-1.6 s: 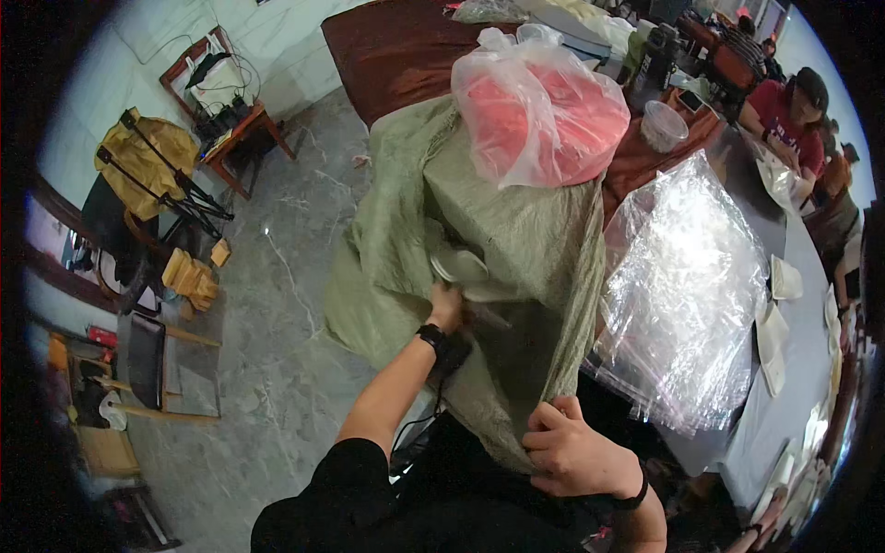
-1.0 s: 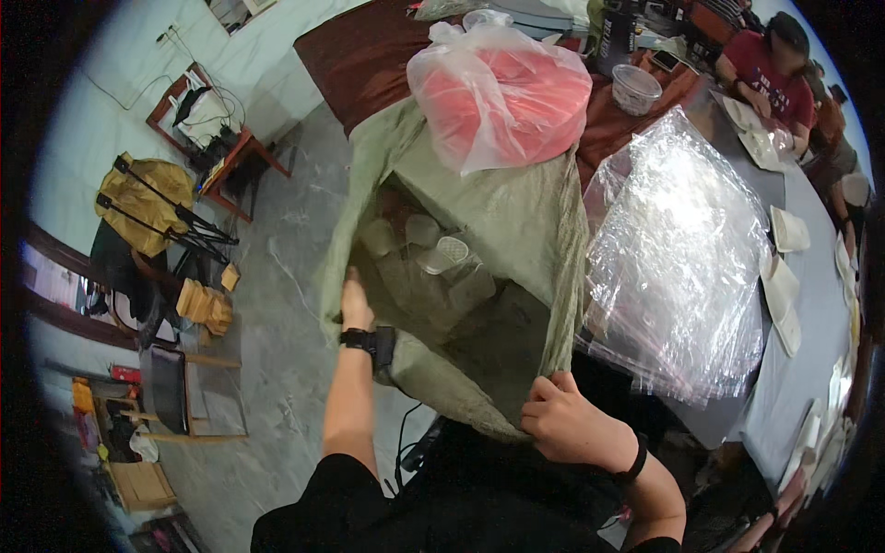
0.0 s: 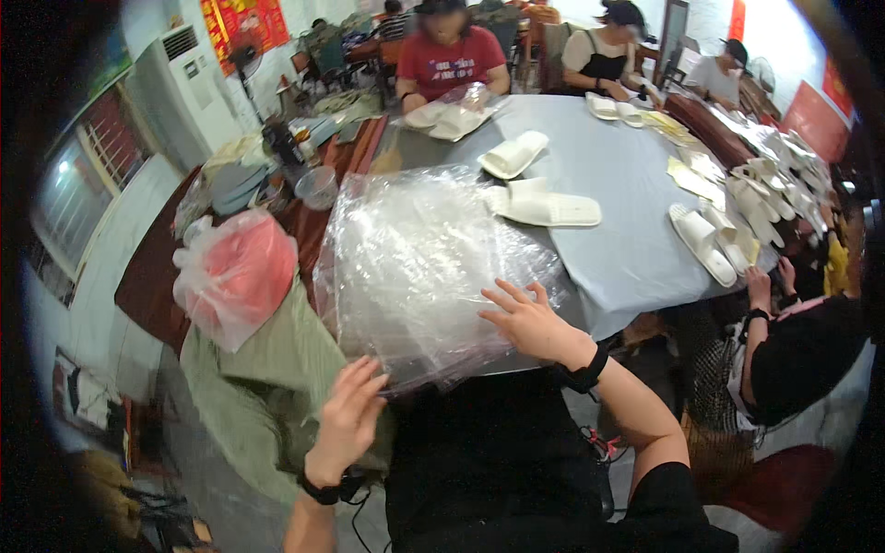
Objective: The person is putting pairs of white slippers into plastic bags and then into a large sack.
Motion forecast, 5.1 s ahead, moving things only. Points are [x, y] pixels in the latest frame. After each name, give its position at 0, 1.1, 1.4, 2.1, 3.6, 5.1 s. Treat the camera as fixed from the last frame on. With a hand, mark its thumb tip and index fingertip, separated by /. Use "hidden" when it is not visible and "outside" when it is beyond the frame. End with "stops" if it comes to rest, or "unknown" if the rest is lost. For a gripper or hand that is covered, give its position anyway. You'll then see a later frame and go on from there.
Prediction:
pair of white slippers: [532, 184] [525, 188] [528, 175] [536, 193] [586, 231] [602, 242]
left hand: [380, 403]/[385, 378] [466, 374]/[460, 342] [467, 380]/[462, 346] [464, 380]/[459, 346] [393, 350]/[395, 329] [440, 368]/[444, 329]
right hand: [503, 334]/[482, 312] [524, 206]/[530, 176] [534, 192]/[522, 154] [540, 192]/[542, 163] [506, 296]/[481, 251] [620, 260]/[614, 243]

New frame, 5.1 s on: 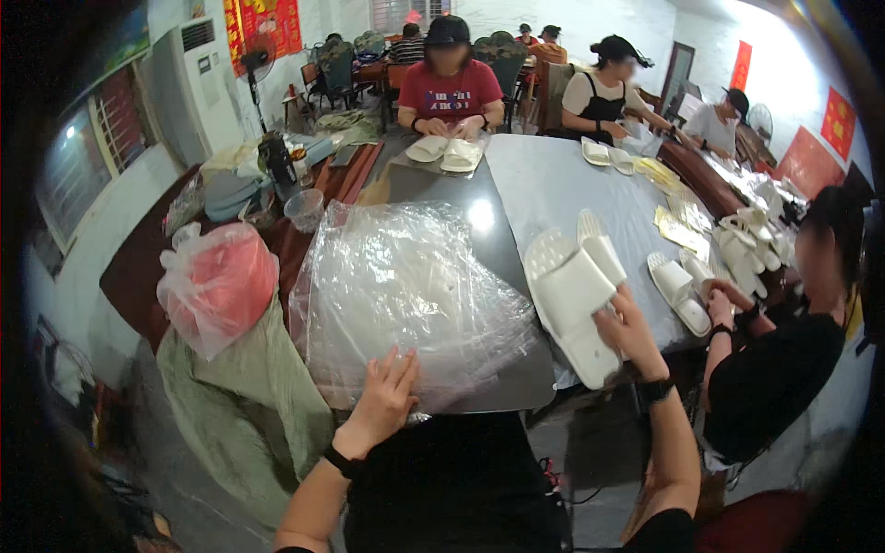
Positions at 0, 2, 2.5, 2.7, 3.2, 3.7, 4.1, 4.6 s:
pair of white slippers: [581, 293] [425, 324] [431, 307] [424, 317] [420, 319] [423, 329] stops
clear plastic bag: [415, 311] [408, 321] [416, 319] [418, 325] [422, 335] [435, 346] [424, 346] [425, 331]
left hand: [410, 399]/[417, 362] [442, 430]/[475, 395] [424, 441]/[456, 413] [417, 436]/[451, 410] [406, 448]/[441, 417] [402, 431]/[425, 408] [375, 427]/[393, 411] [377, 414]/[378, 411]
right hand: [598, 312]/[594, 294] [440, 350]/[440, 331] [424, 337]/[439, 306] [425, 364]/[418, 330] [430, 381]/[426, 343] [547, 415]/[546, 392] [531, 437]/[494, 398] [524, 389]/[516, 382]

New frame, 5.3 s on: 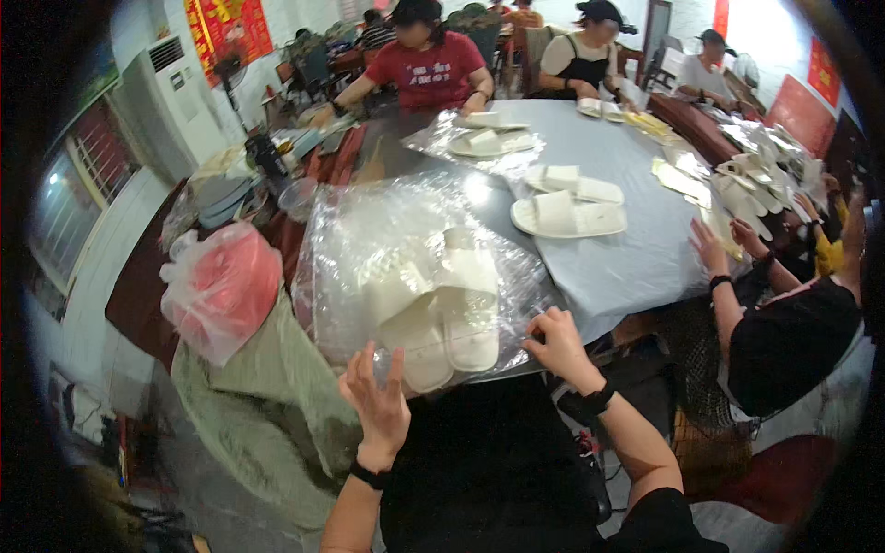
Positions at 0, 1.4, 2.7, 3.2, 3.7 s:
green woven sack: [263, 408] [263, 408] [260, 423] [224, 432] [258, 432]
pair of white slippers: [440, 311] [315, 305] [329, 432] [295, 425] [204, 437]
clear plastic bag: [442, 297] [308, 304] [321, 429] [290, 422] [202, 434]
left hand: [391, 386]/[395, 350] [278, 384]/[278, 374] [309, 426]/[315, 427] [275, 433]/[283, 432] [216, 457]/[205, 453]
right hand: [526, 343]/[531, 331] [519, 341]/[524, 308] [399, 440]/[384, 439] [433, 484]/[415, 494] [428, 492]/[410, 497]

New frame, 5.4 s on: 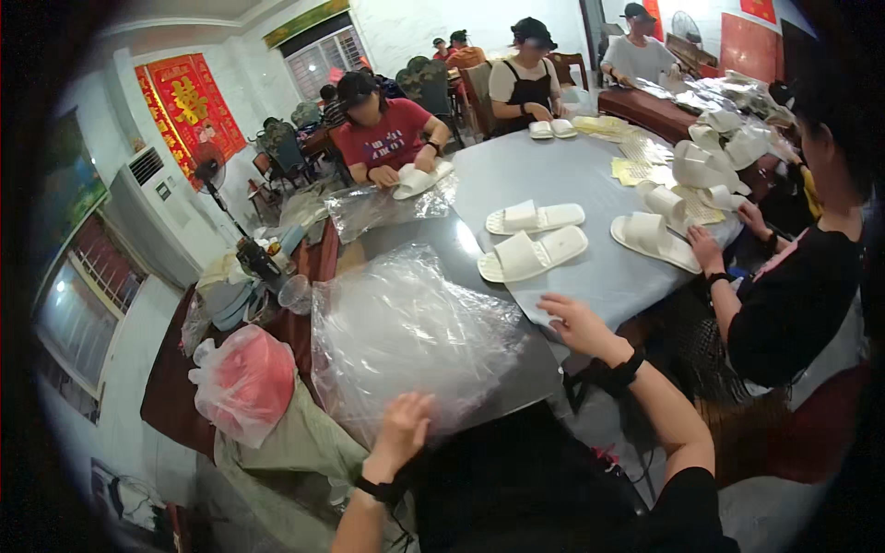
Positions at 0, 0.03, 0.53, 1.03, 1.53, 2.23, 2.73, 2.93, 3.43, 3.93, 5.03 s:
pair of white slippers: [532, 238] [532, 238] [527, 244] [520, 255] [541, 261] [554, 263] [575, 272] [595, 270] [590, 275] [586, 278] [562, 363]
left hand: [417, 424]/[421, 398] [430, 424]/[434, 397] [452, 430]/[443, 392] [457, 435]/[447, 397] [459, 432]/[449, 395] [458, 433]/[448, 408] [463, 437]/[448, 395] [457, 447]/[452, 399] [448, 449]/[441, 398] [443, 443]/[443, 412] [408, 404]/[417, 363]
right hand: [549, 329]/[533, 309] [550, 319]/[535, 298] [557, 248]/[547, 229] [533, 256]/[510, 250] [545, 253]/[537, 248] [557, 275]/[555, 275] [576, 271]/[577, 271] [593, 272]/[592, 271] [584, 283]/[580, 271] [581, 291]/[575, 277] [592, 389]/[576, 371]

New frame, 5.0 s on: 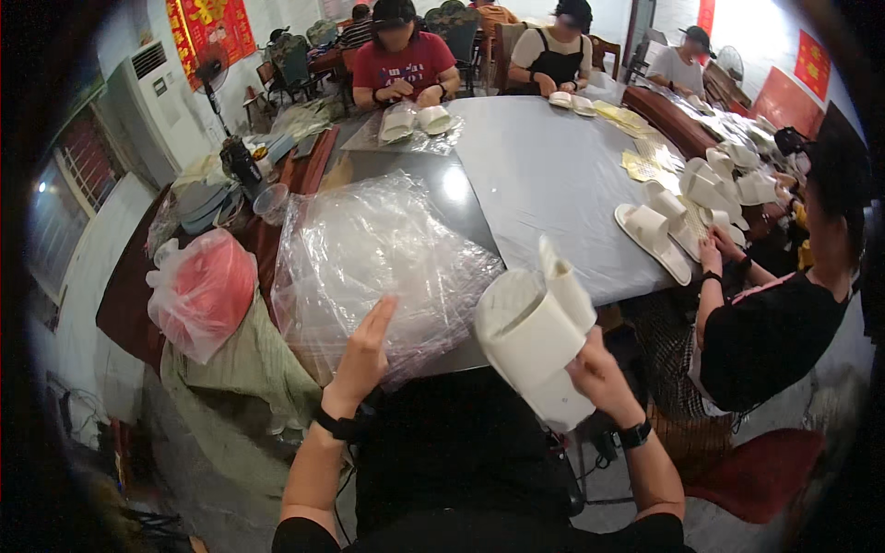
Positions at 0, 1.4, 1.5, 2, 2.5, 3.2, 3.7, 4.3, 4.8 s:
pair of white slippers: [543, 332] [480, 369] [484, 365] [514, 349] [558, 347] [457, 402] [529, 374] [469, 409] [477, 400]
clear plastic bag: [394, 283] [366, 292] [373, 285] [375, 282] [383, 279] [379, 283] [386, 297] [369, 288] [375, 286]
left hand: [373, 339]/[393, 297] [384, 380]/[396, 344] [442, 400]/[423, 348] [375, 357]/[374, 338] [400, 371]/[413, 343] [380, 356]/[385, 340] [406, 381]/[412, 345] [397, 366]/[399, 345] [391, 381]/[402, 354]
right hand: [567, 366]/[556, 343] [525, 398]/[509, 378] [527, 395]/[512, 375] [542, 379]/[534, 358] [578, 375]/[573, 354] [490, 429]/[483, 421] [561, 402]/[553, 388] [523, 432]/[506, 421] [539, 419]/[515, 402]

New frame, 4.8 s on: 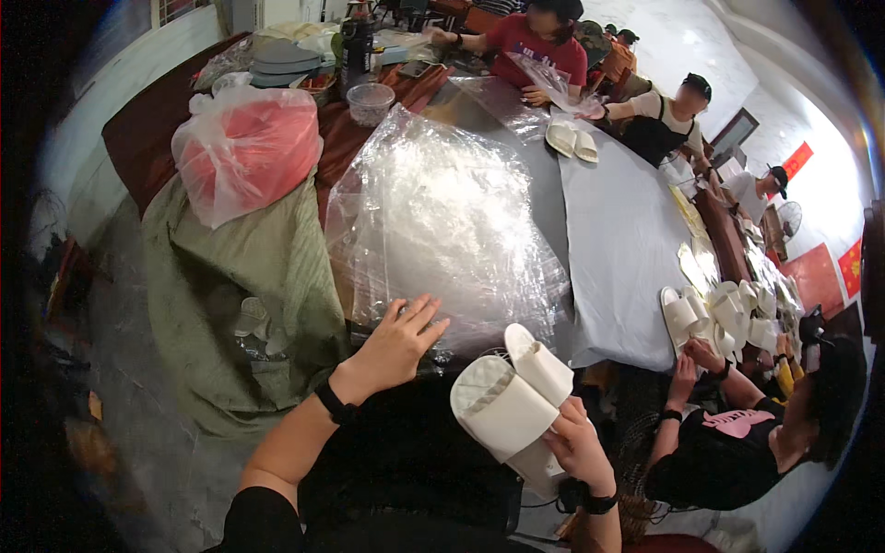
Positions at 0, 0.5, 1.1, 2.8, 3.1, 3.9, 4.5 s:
pair of white slippers: [514, 401] [493, 412] [513, 349] [519, 288] [519, 288] [504, 296] [498, 292]
clear plastic bag: [449, 242] [456, 244] [487, 282] [493, 295] [487, 306] [484, 290] [484, 287]
left hand: [415, 342]/[441, 321] [439, 332]/[450, 311] [483, 389]/[513, 375] [425, 412]/[460, 360] [407, 394]/[456, 373] [408, 362]/[413, 357] [398, 339]/[432, 313]
right hand: [545, 438]/[534, 414] [528, 449]/[516, 428] [523, 377]/[525, 365] [517, 391]/[530, 372] [597, 389]/[608, 361] [533, 372]/[530, 365] [532, 359]/[543, 350]

